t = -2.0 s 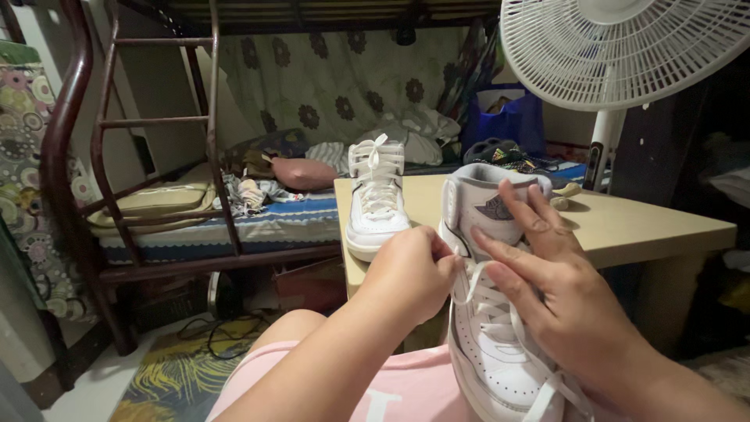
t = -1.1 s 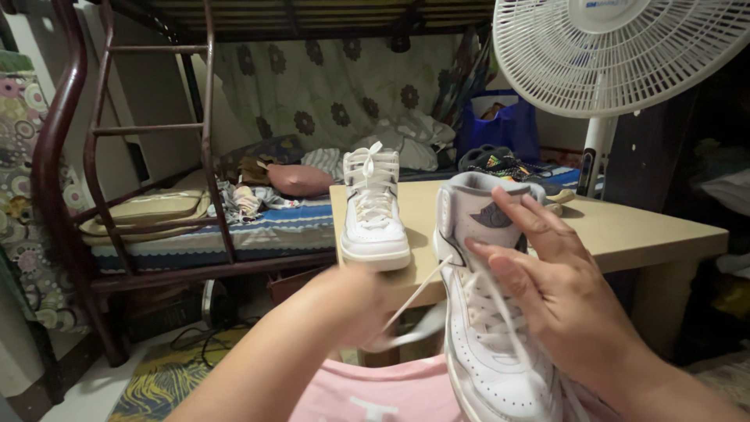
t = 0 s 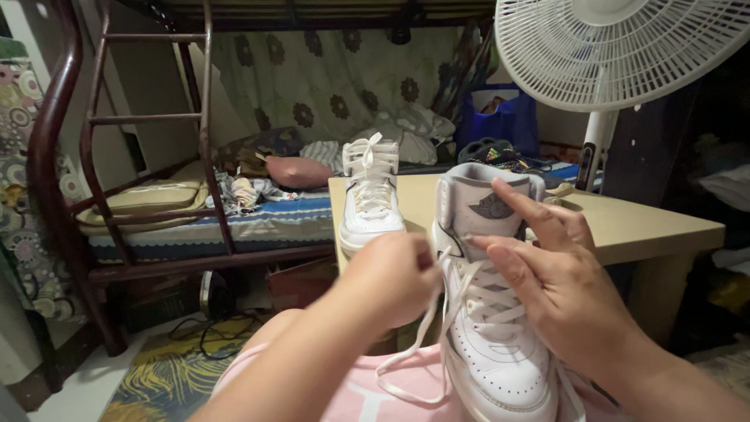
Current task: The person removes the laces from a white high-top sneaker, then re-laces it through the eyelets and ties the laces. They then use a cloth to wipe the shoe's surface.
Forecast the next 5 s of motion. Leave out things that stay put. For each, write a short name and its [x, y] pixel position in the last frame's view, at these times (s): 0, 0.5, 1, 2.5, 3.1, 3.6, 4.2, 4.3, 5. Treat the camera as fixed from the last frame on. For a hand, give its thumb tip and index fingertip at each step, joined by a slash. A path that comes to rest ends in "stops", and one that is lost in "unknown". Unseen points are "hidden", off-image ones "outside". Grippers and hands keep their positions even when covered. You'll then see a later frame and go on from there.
white shoelace: [480, 305] [474, 307] [475, 299] [500, 292] [526, 276] [527, 287] [513, 300] [515, 301] [507, 310]
left hand: [437, 275]/[431, 272] [449, 255]/[433, 251] [417, 259]/[420, 251] [491, 250]/[476, 249] [506, 262]/[498, 261] [514, 305]/[508, 293] [500, 229]/[554, 172] [495, 237]/[561, 176] [489, 240]/[551, 177]
right hand: [496, 255]/[475, 243] [485, 270]/[473, 245] [479, 267]/[466, 239] [544, 255]/[548, 235] [571, 222]/[552, 213] [541, 246]/[525, 274] [544, 254]/[536, 273] [548, 261]/[555, 278] [530, 270]/[526, 284]

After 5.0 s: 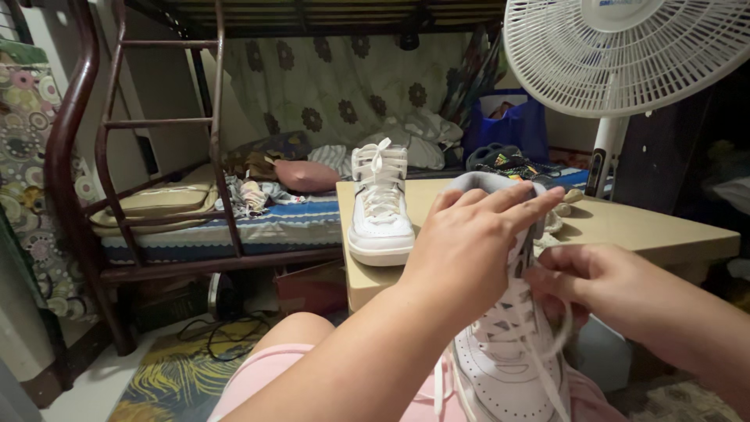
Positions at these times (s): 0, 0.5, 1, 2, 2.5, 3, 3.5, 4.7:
white high-top sneaker: [506, 305] [506, 305] [505, 309] [507, 306] [504, 305] [509, 309] [510, 307] [490, 303]
white shoelace: [516, 316] [513, 317] [512, 318] [511, 313] [521, 313] [523, 312] [525, 309] [492, 310]
left hand: [498, 247]/[562, 185] [487, 245]/[557, 179] [505, 224]/[536, 191] [509, 225]/[535, 191] [499, 222]/[531, 190] [513, 224]/[540, 192] [511, 226]/[542, 189] [471, 264]/[470, 242]
right hand: [539, 277]/[535, 291] [574, 232]/[567, 255] [536, 341]/[538, 349] [566, 273]/[569, 284] outside [564, 271]/[574, 275] [551, 257]/[546, 266] [524, 279]/[526, 266]

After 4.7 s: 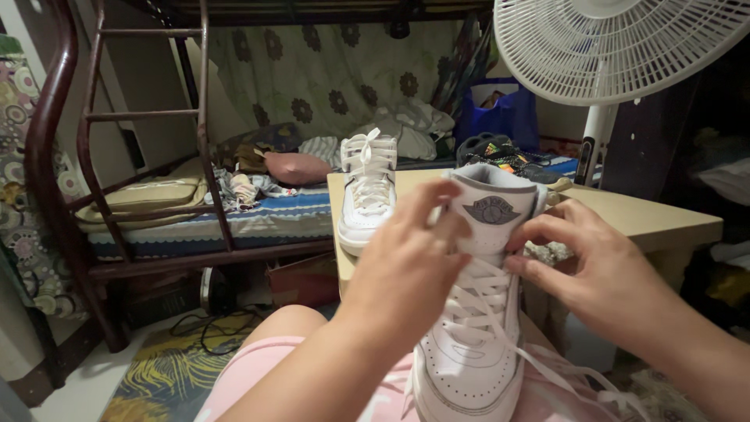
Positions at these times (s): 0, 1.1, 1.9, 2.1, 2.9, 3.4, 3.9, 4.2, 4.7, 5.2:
white high-top sneaker: [479, 293] [509, 299] stops
white shoelace: [480, 300] [512, 312] [511, 311] [510, 306] [513, 314] [508, 303] [516, 306] [503, 308] [499, 308] [508, 317]
left hand: [460, 255]/[459, 233] [483, 287]/[482, 270] [469, 281]/[486, 261] [479, 286]/[486, 265] [480, 289]/[483, 272] [471, 271]/[469, 262] [502, 285]/[479, 240] [480, 266]/[460, 267] [446, 197]/[443, 226] [478, 283]/[463, 277]
right hand: [513, 268]/[516, 256] [559, 290]/[547, 281] [513, 304]/[520, 298] [516, 272]/[506, 266] [526, 309]/[524, 306] [516, 281]/[515, 271] [515, 282]/[513, 271] [514, 281]/[508, 276] stops

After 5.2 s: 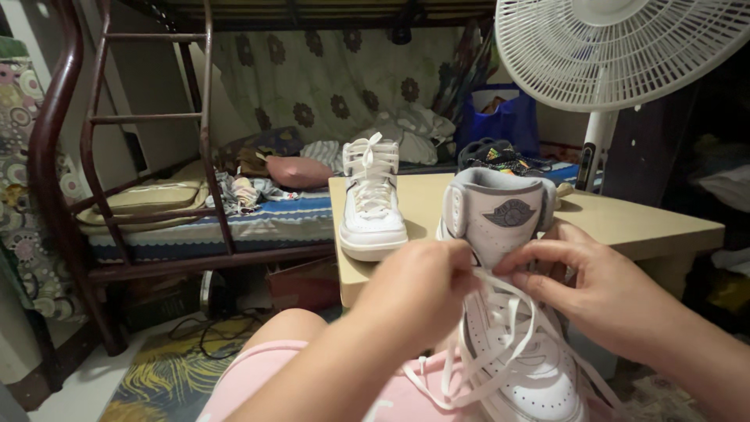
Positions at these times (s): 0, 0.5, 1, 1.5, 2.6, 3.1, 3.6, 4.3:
white shoelace: [504, 316] [502, 315] [495, 331] [520, 315] [530, 309] [537, 305] [537, 305] [539, 317]
left hand: [474, 283]/[460, 277] [475, 287]/[446, 277] [332, 315]/[321, 303] [510, 299]/[514, 288] [507, 302]/[509, 300] [518, 292]/[533, 267] [515, 290]/[528, 261] [509, 290]/[530, 261]
right hand: [514, 279]/[503, 271] [515, 282]/[510, 277] [512, 279]/[507, 278] [536, 302]/[538, 291] [549, 269]/[546, 295] [560, 317]/[561, 311] [543, 292]/[555, 303] [558, 324]/[569, 334]

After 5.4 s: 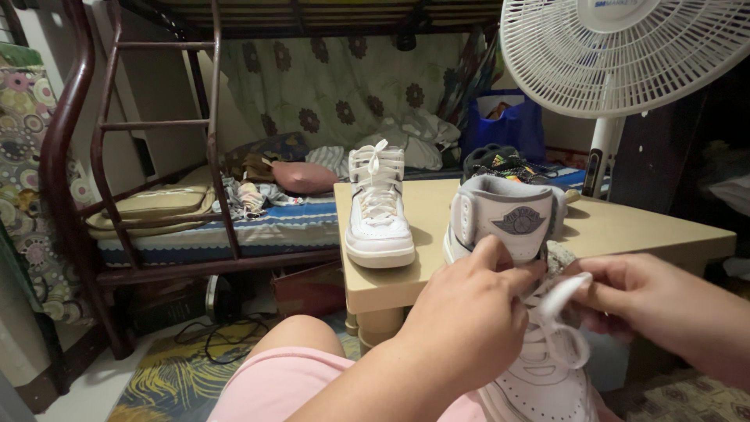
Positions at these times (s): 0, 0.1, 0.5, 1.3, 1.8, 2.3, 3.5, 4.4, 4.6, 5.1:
white shoelace: [553, 314] [554, 313] [547, 335] [556, 332] [549, 317] [552, 316] [551, 321] [531, 330] [525, 315] [527, 327]
left hand: [520, 305]/[541, 272] [518, 307]/[539, 272] [514, 307]/[540, 271] [514, 311]/[539, 271] [516, 312]/[542, 269] [516, 313]/[541, 269] [512, 319]/[516, 319] [496, 305]/[495, 288] [484, 289]/[493, 268] [505, 311]/[496, 305]
right hand: [571, 282]/[564, 296] [570, 279]/[568, 296] [597, 374]/[577, 353] [573, 265]/[594, 311] [555, 291]/[562, 279] [582, 314]/[603, 335] [588, 289]/[588, 297] [538, 308]/[542, 308] [547, 279]/[543, 293] [515, 321]/[528, 309]

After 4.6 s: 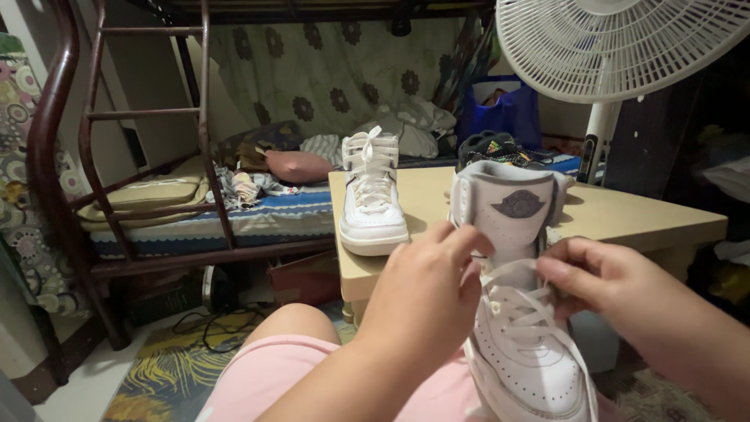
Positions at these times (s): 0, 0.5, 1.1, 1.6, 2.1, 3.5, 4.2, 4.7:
white shoelace: [518, 300] [519, 311] [516, 307] [521, 302] [526, 303] [494, 312] [500, 306] [482, 309]
left hand: [476, 275]/[486, 254] [497, 296]/[489, 290] [503, 301]/[495, 291] [480, 307]/[497, 284] [451, 300]/[499, 283] [447, 301]/[493, 274] [448, 297]/[494, 264] [444, 287]/[486, 246]
right hand: [539, 265]/[536, 278] [507, 306]/[520, 295] [514, 303]/[522, 291] [533, 293]/[548, 308] [551, 280]/[568, 299] [488, 289]/[506, 286] outside/[555, 413] [482, 299]/[491, 293]

